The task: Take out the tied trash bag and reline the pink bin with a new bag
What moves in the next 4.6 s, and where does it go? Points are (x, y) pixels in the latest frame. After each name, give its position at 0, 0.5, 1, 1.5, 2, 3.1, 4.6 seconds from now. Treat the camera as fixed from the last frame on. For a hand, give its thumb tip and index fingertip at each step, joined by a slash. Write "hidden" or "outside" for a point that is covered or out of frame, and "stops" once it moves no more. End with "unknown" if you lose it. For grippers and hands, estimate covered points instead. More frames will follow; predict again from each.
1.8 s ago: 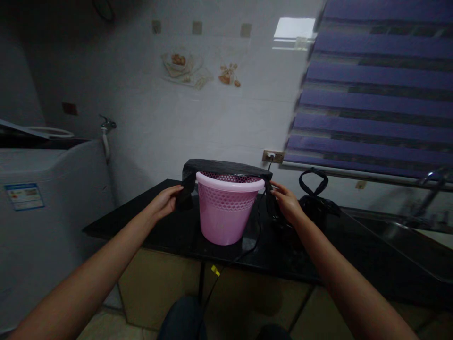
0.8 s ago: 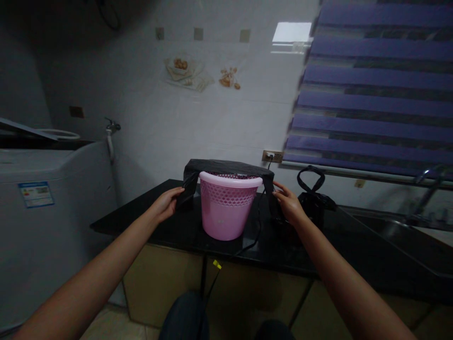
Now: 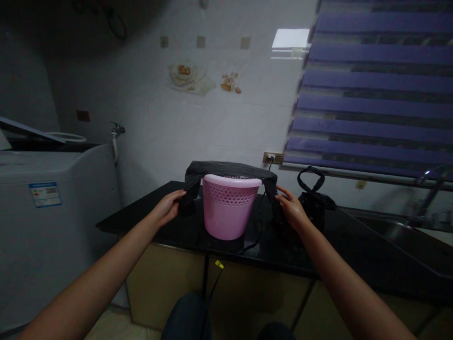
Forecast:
new black plastic trash bag: (231, 169) (230, 169) (231, 170) (231, 171) (230, 174) (226, 175) (219, 179)
left hand: (186, 194)/(186, 192) (185, 197)/(184, 194) (185, 199)/(184, 196) (184, 201)/(183, 199) (183, 204)/(182, 201) (185, 205)/(183, 203) (205, 221)/(203, 218)
right hand: (274, 196)/(274, 186) (275, 198)/(274, 188) (276, 200)/(275, 191) (276, 203)/(275, 193) (278, 205)/(278, 195) (282, 197)/(280, 194) (237, 177)/(237, 179)

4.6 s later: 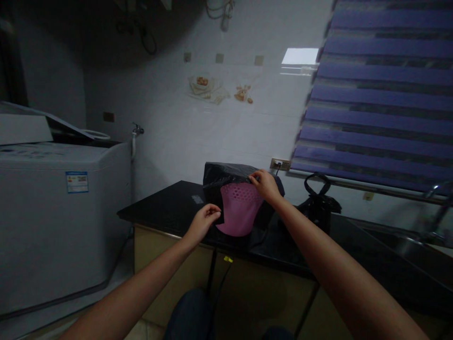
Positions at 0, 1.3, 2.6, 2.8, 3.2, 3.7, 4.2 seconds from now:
left hand: (220, 213)/(218, 210) (201, 180)/(199, 180) (207, 181)/(207, 181) (208, 182)/(207, 182) (211, 183)/(209, 183) stops
right hand: (249, 177)/(248, 179) (249, 177)/(248, 180) (251, 177)/(250, 178) (253, 177)/(251, 178) (257, 180)/(254, 179) (260, 181)/(256, 179) (264, 181)/(260, 180)

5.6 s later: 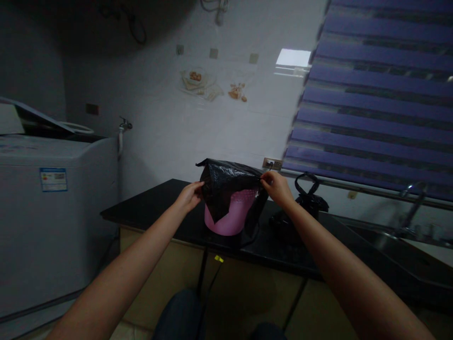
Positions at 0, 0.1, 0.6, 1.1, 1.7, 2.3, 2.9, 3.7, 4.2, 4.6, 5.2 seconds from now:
right hand: (262, 180)/(260, 179) (263, 180)/(261, 179) (266, 181)/(266, 180) (269, 182)/(269, 181) (272, 183)/(272, 182) (274, 182)/(273, 180) (277, 184)/(276, 183) (279, 185)/(279, 184) (282, 186)/(282, 185) (283, 188)/(284, 187) (285, 190)/(286, 189)

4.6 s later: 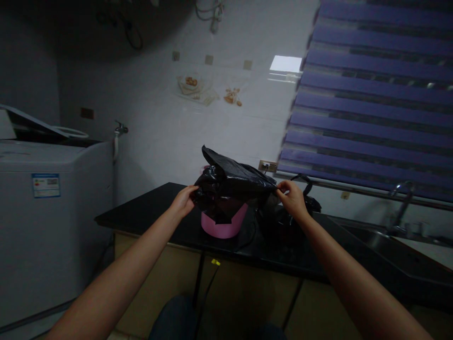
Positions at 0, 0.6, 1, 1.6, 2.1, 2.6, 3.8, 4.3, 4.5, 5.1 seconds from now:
new black plastic trash bag: (232, 183) (233, 184) (233, 183) (235, 183) (236, 182) (235, 183) (232, 187) (229, 189) (228, 190) (227, 192)
left hand: (199, 188)/(197, 187) (196, 188)/(197, 186) (195, 187)/(196, 185) (194, 188)/(194, 186) (193, 188)/(194, 186) (193, 189)/(193, 186) (190, 191)/(192, 189) (189, 191)/(189, 190) (188, 193)/(188, 191) (186, 197)/(185, 198)
right hand: (277, 190)/(277, 189) (279, 191)/(280, 190) (281, 193)/(281, 192) (283, 195)/(284, 194) (285, 195)/(286, 195) (285, 198)/(283, 196) (258, 179)/(258, 178) (252, 178)/(251, 176) stops

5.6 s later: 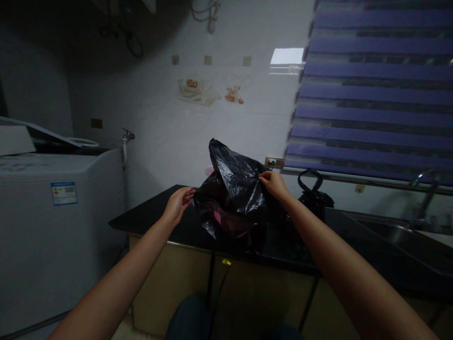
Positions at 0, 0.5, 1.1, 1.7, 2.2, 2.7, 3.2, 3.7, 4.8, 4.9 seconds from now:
new black plastic trash bag: (233, 192) (233, 194) (232, 193) (233, 192) (234, 191) (235, 189) (237, 188) (239, 185) (243, 187) (243, 187)
left hand: (191, 190)/(193, 189) (202, 178)/(203, 176) (215, 171)/(213, 171) (211, 171)/(210, 171) (210, 170)/(207, 171) (211, 171)/(207, 170) (211, 169)/(209, 166) (210, 166)/(207, 164) (216, 165)/(214, 159) (216, 164)/(214, 159)
right hand: (259, 178)/(257, 177) (259, 178)/(256, 177) (258, 178)/(255, 177) (258, 178)/(256, 178) (261, 180)/(259, 179) (266, 181)/(263, 180) (270, 179)/(269, 179) (274, 177)/(273, 176) (282, 182)/(284, 181) (283, 182)/(284, 181)

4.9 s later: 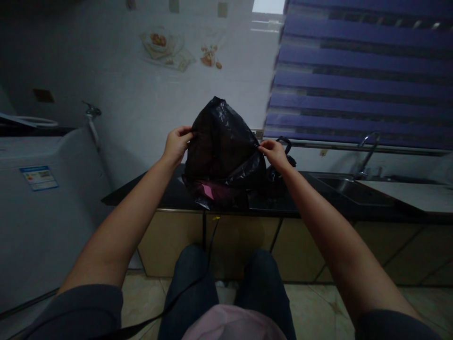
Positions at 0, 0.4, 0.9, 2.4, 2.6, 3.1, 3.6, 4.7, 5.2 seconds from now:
new black plastic trash bag: (224, 154) (224, 155) (225, 157) (230, 160) (229, 161) (229, 162) (228, 164) (229, 167) (230, 169)
left hand: (197, 135)/(195, 130) (196, 133)/(194, 128) (195, 136)/(192, 131) (186, 133)/(186, 132) (185, 134)/(184, 132) (182, 136)/(181, 133) (180, 135)/(177, 132) (182, 137)/(177, 134) (187, 141)/(183, 138)
right hand: (257, 148)/(259, 147) (259, 148)/(261, 147) (260, 147)/(263, 147) (266, 147)/(268, 147) (266, 147)/(269, 147) (268, 148)/(269, 147) (270, 149)/(269, 147) (269, 150)/(270, 150) (263, 150)/(268, 152)

